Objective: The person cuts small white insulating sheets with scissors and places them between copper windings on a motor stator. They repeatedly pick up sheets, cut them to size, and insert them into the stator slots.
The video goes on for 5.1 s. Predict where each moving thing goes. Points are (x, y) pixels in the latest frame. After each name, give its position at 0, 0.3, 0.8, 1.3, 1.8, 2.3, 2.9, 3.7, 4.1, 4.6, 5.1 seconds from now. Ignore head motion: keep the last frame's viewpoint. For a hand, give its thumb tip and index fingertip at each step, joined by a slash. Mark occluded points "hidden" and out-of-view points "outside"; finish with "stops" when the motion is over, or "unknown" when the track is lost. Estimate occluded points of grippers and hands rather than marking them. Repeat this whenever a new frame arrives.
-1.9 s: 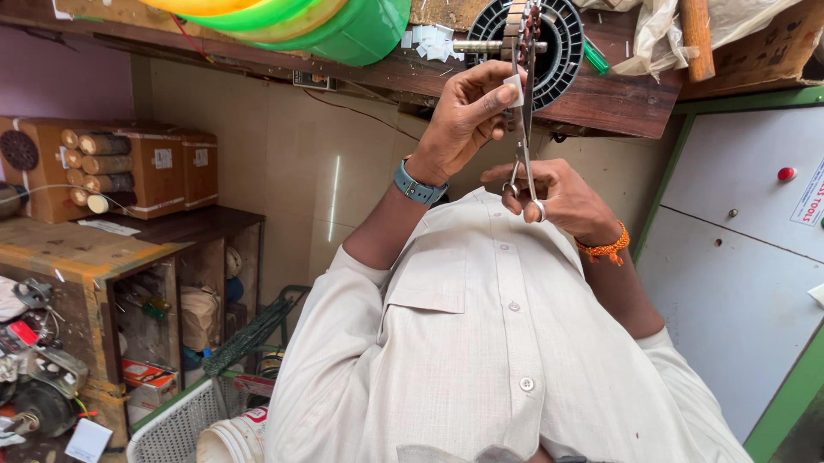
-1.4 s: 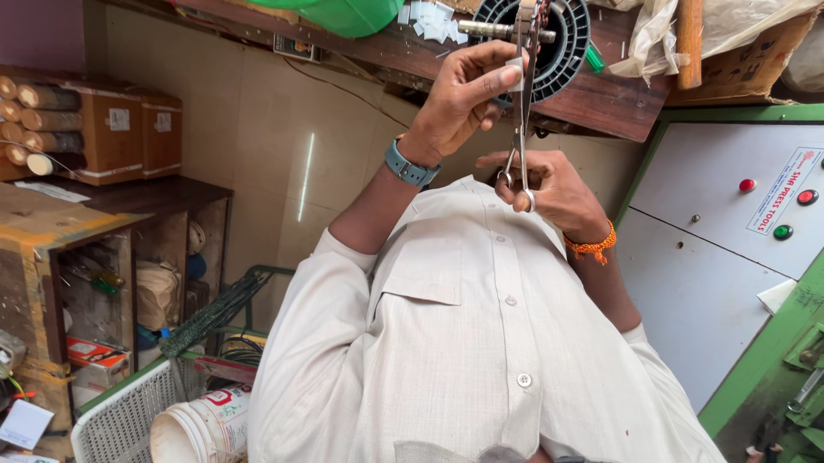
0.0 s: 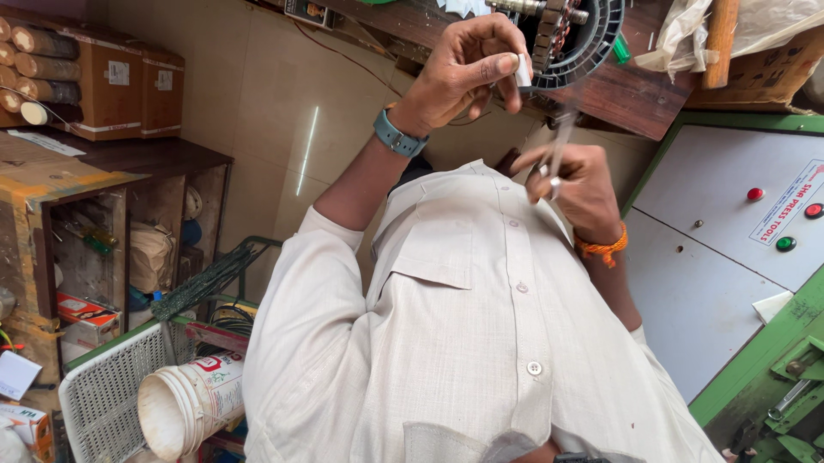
steel scissors: (566, 118) (690, 102) (629, 91) (611, 86) (527, 93) (520, 93) (520, 87) (518, 90) (514, 93) (546, 100) (645, 93)
small white insulating sheet: (523, 69) (535, 102) (547, 130) (545, 129) (516, 62) (511, 48) (510, 46) (507, 53) (502, 61) (510, 54) (548, 91)
left hand: (508, 63)/(518, 61) (546, 114)/(568, 60) (557, 139)/(566, 91) (539, 120)/(554, 112) (514, 63)/(518, 49) (503, 52)/(521, 34) (503, 50)/(517, 27) (498, 50)/(515, 35) (492, 56)/(509, 43) (495, 52)/(508, 41) (542, 94)/(550, 81)
right hand: (533, 187)/(523, 163) (585, 140)/(599, 80) (558, 140)/(567, 112) (535, 119)/(558, 101) (513, 193)/(486, 148) (500, 190)/(488, 155) (503, 186)/(493, 149) (513, 194)/(500, 161) (516, 196)/(505, 170) (525, 175)/(519, 157) (551, 102)/(576, 80)

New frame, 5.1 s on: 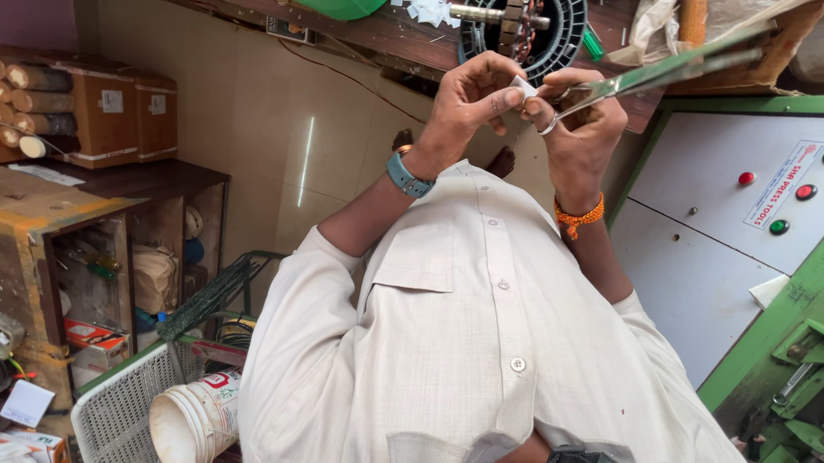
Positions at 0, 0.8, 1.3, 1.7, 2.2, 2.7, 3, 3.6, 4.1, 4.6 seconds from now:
steel scissors: (618, 85) (531, 88) (536, 80) (536, 78) (530, 75) (566, 83) (569, 64) (561, 74) stops
small white insulating sheet: (523, 90) (530, 45) (530, 42) (530, 42) (523, 39) (458, 35) (487, 62) (513, 97) (505, 99) (511, 54)
left hand: (517, 93)/(524, 80) (523, 40)/(531, 27) (521, 36)/(529, 24) (522, 35)/(531, 25) (516, 31)/(524, 23) (454, 41)/(461, 37) (474, 68)/(481, 60) (508, 102)/(505, 84) (504, 101)/(498, 97) (503, 56)/(496, 57)
right hand: (526, 101)/(550, 77) (499, 180)/(487, 138) (502, 172)/(494, 139) (501, 170)/(493, 135) (500, 171)/(500, 150) (551, 123)/(576, 113) (580, 90)/(592, 82) (517, 104)/(520, 96) (510, 101)/(511, 97) (519, 55)/(526, 39)

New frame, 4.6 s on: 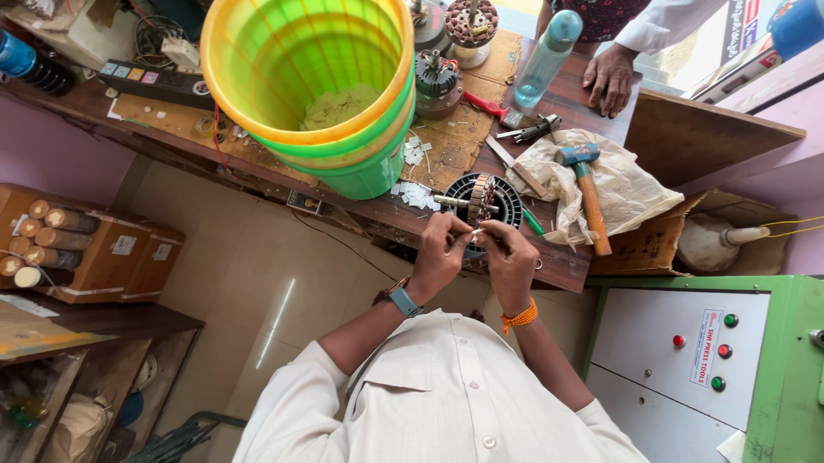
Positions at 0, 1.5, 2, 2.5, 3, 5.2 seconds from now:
small white insulating sheet: (476, 233) (486, 255) (470, 205) (472, 206) (482, 204) (402, 234)
copper-wound motor stator with shaft: (482, 201) (482, 201) (467, 202) (473, 197) (471, 202) (480, 229)
left hand: (470, 234)/(465, 234) (478, 262)/(478, 253) (472, 226)/(456, 192) (468, 224)/(464, 187) (476, 228)/(466, 192) (409, 234)/(409, 228)
right hand: (482, 234)/(486, 224) (487, 255)/(493, 256) (476, 201)/(480, 203) (474, 200)/(481, 200) (484, 206)/(490, 201) (519, 285)/(515, 284)

